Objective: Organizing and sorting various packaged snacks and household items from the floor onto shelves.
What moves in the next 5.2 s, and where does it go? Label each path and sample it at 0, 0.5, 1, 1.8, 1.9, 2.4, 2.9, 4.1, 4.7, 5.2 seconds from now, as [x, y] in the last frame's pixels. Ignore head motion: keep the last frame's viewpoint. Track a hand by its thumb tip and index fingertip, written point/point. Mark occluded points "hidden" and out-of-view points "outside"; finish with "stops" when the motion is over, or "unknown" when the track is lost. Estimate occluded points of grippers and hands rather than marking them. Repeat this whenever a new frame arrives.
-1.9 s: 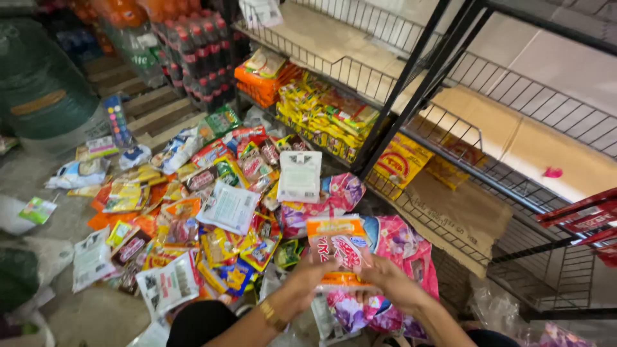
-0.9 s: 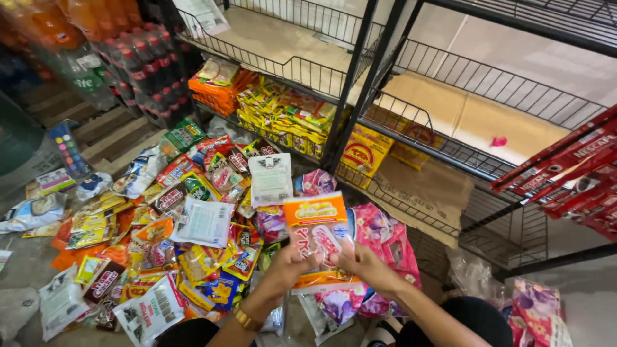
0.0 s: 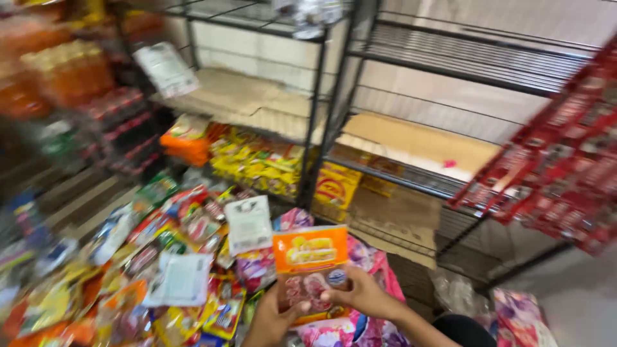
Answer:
orange prawn crackers packet: [312, 273] [313, 273] [318, 272] [399, 200] [401, 193] [390, 177] [385, 179] [376, 191] stops
yellow cracker packet with red arch logo: [181, 323] [181, 323] [181, 323] [181, 323] [181, 323] [181, 323] [181, 323] [181, 323] [243, 271] [297, 255]
white-backed brown cracker packet: [178, 280] [178, 280] [178, 280] [178, 280] [178, 280] [178, 280] [178, 280] [178, 280] [177, 284] [184, 326]
left hand: [307, 304]/[304, 279] [305, 302]/[305, 287] [303, 299]/[304, 296] [384, 232]/[383, 216] [388, 230]/[385, 213] [383, 217]/[379, 220] [377, 231]/[387, 213] [224, 298]/[219, 298] [217, 268]/[210, 261] [286, 278]/[286, 283]
right hand: [327, 293]/[329, 276] [327, 290]/[320, 269] [337, 275]/[337, 274] [414, 206]/[413, 201] [416, 202]/[414, 198] [428, 193]/[426, 190] [422, 197]/[421, 194] [228, 314]/[225, 307] [254, 260]/[256, 260] [317, 262]/[312, 258]

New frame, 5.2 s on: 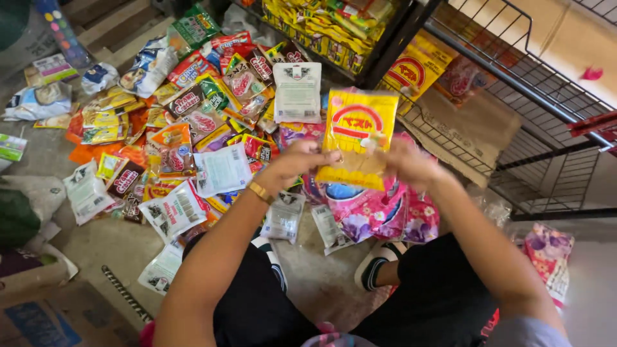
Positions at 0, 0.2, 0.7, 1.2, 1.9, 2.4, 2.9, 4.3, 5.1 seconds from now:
yellow cracker packet with red arch logo: [357, 138] [366, 162] [377, 174] [383, 156] [385, 167] [367, 179] [372, 177] [469, 70] [455, 78]
left hand: [335, 157]/[332, 160] [345, 160]/[353, 165] [361, 175]/[366, 178] [364, 180]/[365, 164] [362, 200]/[359, 185] [355, 188]/[355, 188] [352, 189]/[353, 172] [444, 116]/[439, 110] [402, 124]/[411, 106]
right hand: [375, 151]/[369, 144] [379, 180]/[369, 188] [393, 185]/[383, 190] [386, 202]/[377, 192] [382, 205]/[380, 193] [384, 198]/[383, 193] [384, 203]/[380, 180] [466, 97]/[468, 93] [450, 113]/[459, 109]

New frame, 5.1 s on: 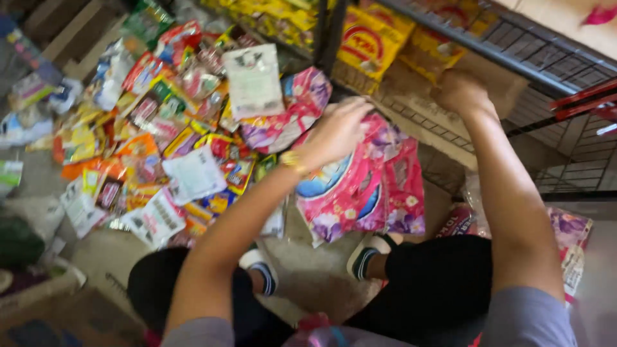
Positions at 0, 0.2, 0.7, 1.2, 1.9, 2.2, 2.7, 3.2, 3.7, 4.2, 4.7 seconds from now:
white-backed brown cracker packet: [195, 173] [195, 173] [195, 173] [190, 180] hidden hidden hidden [248, 237] stops
orange prawn crackers packet: [187, 252] [187, 252] [187, 252] [187, 252] [187, 252] [206, 235] [222, 196] [242, 256] stops
yellow cracker packet with red arch logo: [136, 211] [136, 211] [136, 211] [136, 211] [136, 211] [136, 211] [136, 211] [136, 211] [150, 218] [132, 227] [206, 181]
small clear and white packet: hidden [259, 219] [259, 219] [259, 219] [237, 204] [213, 233] stops
left hand: [361, 128]/[369, 106] [265, 138]/[267, 124] [197, 171]/[193, 167] [182, 168]/[177, 161] [154, 173]/[147, 169] [161, 171]/[153, 170] [164, 171]/[156, 170] [152, 201]/[154, 200] [189, 218]/[154, 213] [164, 228]/[152, 219] [221, 201]/[205, 185]
right hand: [429, 93]/[439, 84] [359, 117]/[369, 108] [228, 175]/[227, 172] [229, 195]/[231, 190] [247, 197]/[243, 197] [203, 234]/[212, 222] [239, 191]/[237, 181] [311, 164]/[317, 155] [318, 167]/[323, 159] [315, 173]/[318, 161] [313, 174]/[315, 165]

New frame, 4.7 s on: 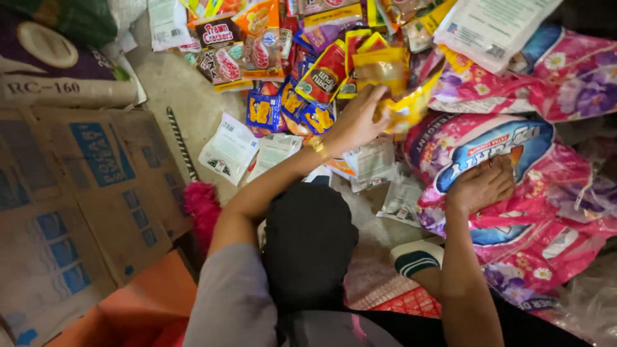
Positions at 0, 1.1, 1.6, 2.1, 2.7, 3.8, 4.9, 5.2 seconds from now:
brown prawn crackers packet: [330, 8] [330, 8] [330, 8] [330, 8] [330, 8] [330, 8] [344, 17] [352, 7]
yellow cracker packet with red arch logo: [395, 87] [370, 95] [370, 95] [370, 95] [370, 95] [370, 95] hidden hidden
orange prawn crackers packet: [262, 40] [299, 43] [339, 119] [339, 119] [339, 119] hidden hidden hidden
brown prawn crackers packet: [221, 50] [221, 50] [221, 50] [233, 50] [227, 54] [402, 141] stops
brown prawn crackers packet: [207, 67] [207, 67] [207, 67] [207, 67] [207, 67] [209, 56] [394, 116] [394, 116]
left hand: [381, 116]/[385, 88] [286, 74]/[283, 58] [238, 78]/[238, 84] [247, 66]/[248, 70] [236, 69]/[238, 77] [240, 73]/[233, 64] [335, 10]/[322, 10] [342, 10]/[327, 1]
right hand: [482, 162]/[495, 156] [487, 159]/[493, 156] [490, 159]/[496, 154] [493, 160]/[500, 156] [495, 159]/[500, 155] [496, 157]/[501, 155] [507, 156]/[513, 152] [512, 160]/[524, 150]

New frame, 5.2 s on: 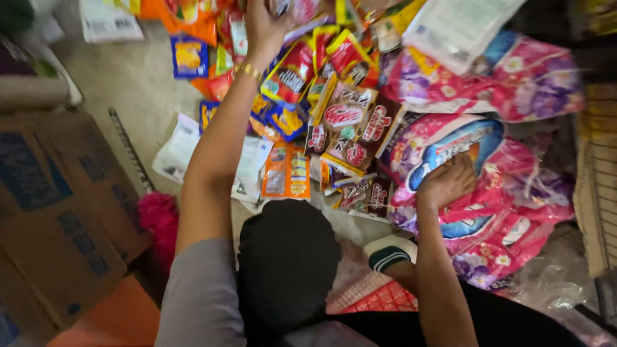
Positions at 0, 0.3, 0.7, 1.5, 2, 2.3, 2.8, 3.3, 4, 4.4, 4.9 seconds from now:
brown prawn crackers packet: [299, 12] outside outside [516, 264] [480, 279] [489, 277] [527, 256] [532, 263] [548, 269] [547, 272] [538, 270]
left hand: [290, 13]/[274, 3] [317, 12]/outside [581, 246]/[561, 197] [497, 338]/[497, 301] [493, 291]/[470, 284] [503, 291]/[484, 286] [494, 308]/[493, 280] [484, 306]/[484, 278] [517, 339]/[515, 295] [503, 321]/[496, 294] [527, 346]/[529, 313]
right hand: [450, 163]/[459, 154] [452, 167]/[461, 162] outside/[610, 268] [475, 307]/[495, 304] [512, 308]/[479, 287] [525, 316]/[479, 300] [492, 327]/[481, 301] [479, 323]/[474, 306] [493, 326]/[479, 311] [533, 341]/[532, 302] [530, 324]/[510, 309]

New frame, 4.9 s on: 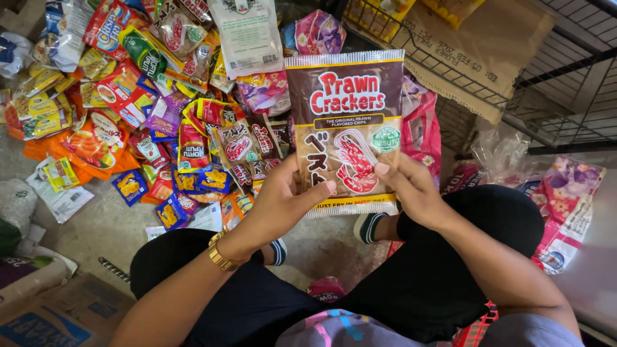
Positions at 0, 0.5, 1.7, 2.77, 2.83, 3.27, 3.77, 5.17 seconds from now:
brown prawn crackers packet: [347, 133] [348, 134] [513, 8] outside outside outside hidden [420, 20]
left hand: [332, 186]/[333, 165] [333, 188]/[334, 168] [444, 59]/[445, 50] [445, 44]/outside [447, 43]/outside [450, 49]/outside [396, 63]/[410, 40] [235, 135]/[217, 92]
right hand: [382, 168]/[371, 169] [384, 169]/[375, 172] [508, 18]/[517, 8] [484, 7]/[489, 16] [484, 8]/[490, 16] [469, 22]/[481, 30] [460, 49]/[463, 40] [255, 114]/[257, 106]

